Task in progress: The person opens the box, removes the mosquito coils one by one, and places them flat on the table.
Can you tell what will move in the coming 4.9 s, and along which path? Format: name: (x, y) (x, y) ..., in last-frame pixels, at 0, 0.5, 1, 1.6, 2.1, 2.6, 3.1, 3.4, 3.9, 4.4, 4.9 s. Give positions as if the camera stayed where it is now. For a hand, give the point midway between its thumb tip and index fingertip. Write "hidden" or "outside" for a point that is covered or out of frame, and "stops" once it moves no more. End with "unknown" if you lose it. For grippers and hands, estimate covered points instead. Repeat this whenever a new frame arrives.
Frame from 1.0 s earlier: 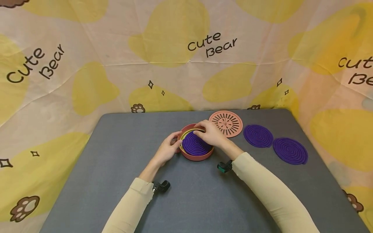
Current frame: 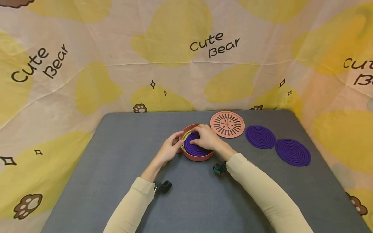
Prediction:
purple spiral mosquito coil: (199, 144) (199, 144) (199, 143) (199, 142) (199, 141) (204, 139) (215, 142) (225, 145) (241, 147) (244, 151) (242, 152)
right hand: (188, 137) (188, 138) (189, 137) (192, 134) (195, 129) (201, 127) (212, 129) (223, 132) (239, 134) (243, 139) (239, 142)

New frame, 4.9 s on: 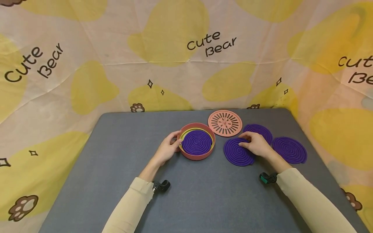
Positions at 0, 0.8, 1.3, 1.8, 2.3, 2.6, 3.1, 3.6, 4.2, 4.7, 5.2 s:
left hand: (180, 136) (179, 136) (179, 136) (179, 136) (179, 136) (179, 136) (181, 131) (190, 130) (197, 131) (199, 132) (200, 136)
right hand: (237, 141) (239, 137) (233, 131) (220, 134) (212, 136) stops

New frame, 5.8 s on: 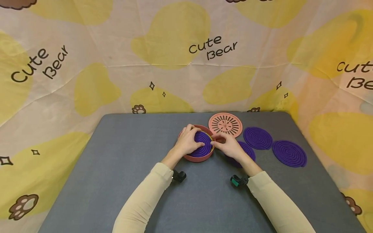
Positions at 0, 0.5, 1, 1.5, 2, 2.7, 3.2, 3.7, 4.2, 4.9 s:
purple spiral mosquito coil: (197, 144) (197, 143) (196, 142) (188, 136) (175, 133) (156, 132) (149, 137) (151, 142) (158, 143) (160, 144)
left hand: (201, 137) (198, 134) (195, 132) (185, 125) (172, 122) (151, 121) (142, 127) (145, 133) (152, 134) (157, 133)

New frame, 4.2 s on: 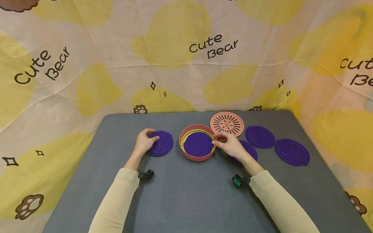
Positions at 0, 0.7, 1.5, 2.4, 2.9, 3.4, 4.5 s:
left hand: (154, 134) (158, 133) (180, 129) (197, 130) (199, 132) stops

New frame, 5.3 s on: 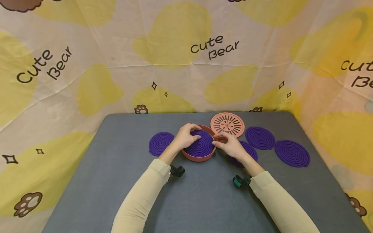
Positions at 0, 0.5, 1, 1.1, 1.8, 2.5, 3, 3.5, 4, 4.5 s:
purple spiral mosquito coil: (199, 144) (198, 142) (193, 139) (191, 138) (171, 134) (148, 133) (137, 134) (132, 140) (133, 143) (134, 144)
left hand: (199, 133) (197, 131) (190, 127) (188, 126) (167, 123) (141, 121) (128, 124) (123, 131) (123, 135) (124, 137)

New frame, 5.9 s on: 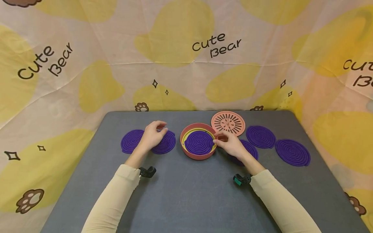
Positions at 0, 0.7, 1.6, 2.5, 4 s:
left hand: (165, 127) (181, 128) (198, 130) (200, 133) (201, 133)

